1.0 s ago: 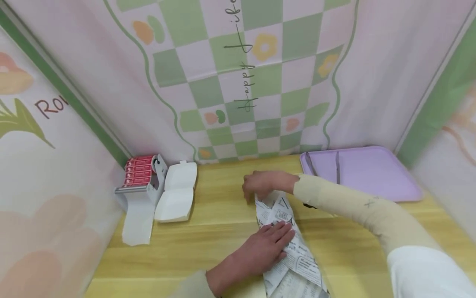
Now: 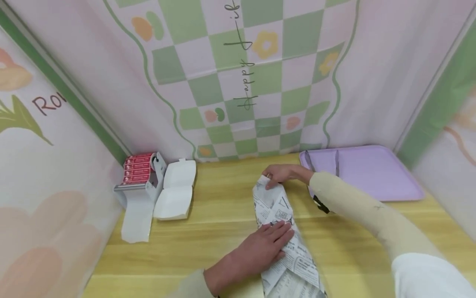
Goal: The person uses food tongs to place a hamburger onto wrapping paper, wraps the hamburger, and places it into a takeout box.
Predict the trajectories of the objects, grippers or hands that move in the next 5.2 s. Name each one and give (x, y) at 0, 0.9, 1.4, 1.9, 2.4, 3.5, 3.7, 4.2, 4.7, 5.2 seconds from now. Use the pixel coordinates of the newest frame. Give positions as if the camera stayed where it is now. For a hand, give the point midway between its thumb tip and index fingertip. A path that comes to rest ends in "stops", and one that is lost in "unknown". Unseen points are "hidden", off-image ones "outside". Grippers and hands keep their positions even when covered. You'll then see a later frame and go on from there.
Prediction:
hamburger in newsprint wrapping paper: (286, 240) (290, 259) stops
left hand: (300, 242) (299, 241) (289, 243) (286, 232) (290, 238) (293, 242) (294, 241) (282, 242) (274, 215) (268, 214)
right hand: (277, 188) (283, 209) (292, 233) (295, 235) (302, 212) (309, 207) (298, 209) (293, 225) (293, 233) (295, 235)

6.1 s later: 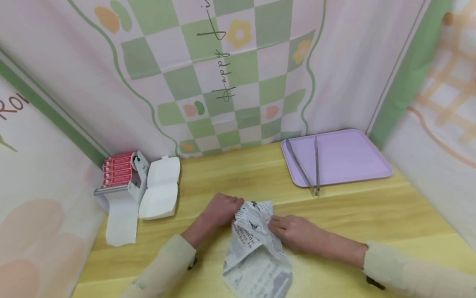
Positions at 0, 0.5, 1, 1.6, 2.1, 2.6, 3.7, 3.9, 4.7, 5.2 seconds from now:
hamburger in newsprint wrapping paper: (257, 244) (261, 246) (264, 250) (267, 249) (266, 247) (264, 244) (260, 245) (259, 244) (258, 238) (257, 231)
left hand: (248, 204) (247, 207) (239, 211) (261, 227) (259, 223) (263, 224) (259, 228) (257, 233) (252, 236) (255, 240)
right hand: (281, 227) (275, 203) (255, 216) (257, 219) (257, 219) (262, 216) (277, 227) (279, 229) stops

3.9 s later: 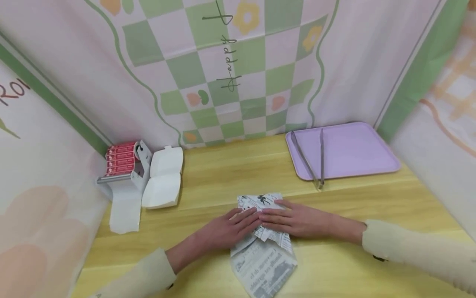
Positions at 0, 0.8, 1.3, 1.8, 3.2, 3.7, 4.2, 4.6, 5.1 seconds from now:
hamburger in newsprint wrapping paper: (263, 237) (262, 231) (261, 224) (257, 215) (258, 213) (257, 209) (263, 209) (266, 209) (256, 210)
left hand: (261, 225) (255, 229) (258, 232) (254, 227) (249, 216) (250, 208) (273, 214) (277, 213) (269, 214)
right hand: (283, 223) (284, 226) (286, 224) (290, 227) (287, 211) (292, 211) (292, 212) (299, 206) (269, 199)

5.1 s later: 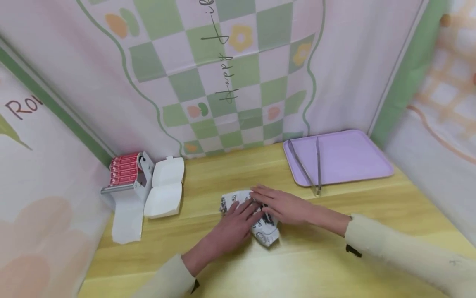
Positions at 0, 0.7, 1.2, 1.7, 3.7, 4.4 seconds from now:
hamburger in newsprint wrapping paper: (254, 215) (252, 212) (249, 213) (248, 213) (243, 215) (243, 215)
left hand: (267, 219) (257, 210) (255, 203) (252, 204) unknown
right hand: (267, 203) (269, 208) (256, 196) (257, 194) (243, 209) (242, 208)

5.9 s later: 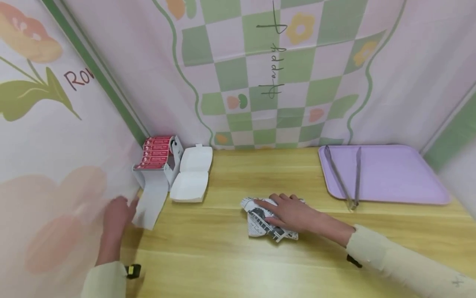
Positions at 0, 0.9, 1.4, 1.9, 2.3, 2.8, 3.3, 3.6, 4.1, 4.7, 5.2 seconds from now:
red sticker label: (151, 166) (152, 167) (154, 163) (210, 206) (244, 236) (267, 235) (268, 233) (268, 232) (269, 233) stops
left hand: (141, 202) (147, 168) (150, 156) (207, 194) (242, 220) (261, 231) (262, 231) (262, 230) (264, 231) (262, 225) (267, 227)

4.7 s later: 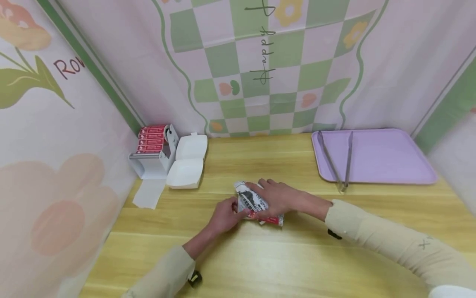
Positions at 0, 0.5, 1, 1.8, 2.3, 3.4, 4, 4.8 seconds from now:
hamburger in newsprint wrapping paper: (260, 203) (260, 203) (260, 202) (263, 205) (268, 205) (269, 207) (270, 208) (276, 217)
red sticker label: (263, 218) (264, 219) (264, 217) (268, 220) (271, 219) (271, 220) (271, 222) (276, 234)
white clamshell takeout box: (188, 161) (188, 161) (188, 161) (188, 161) (188, 161) (188, 161) (188, 163) (198, 164)
left hand: (255, 210) (260, 211) (261, 212) (264, 217) (247, 200) (253, 184) (179, 180) (192, 180)
right hand: (259, 200) (260, 200) (266, 205) (276, 207) (290, 190) (283, 194) (284, 198) (287, 208)

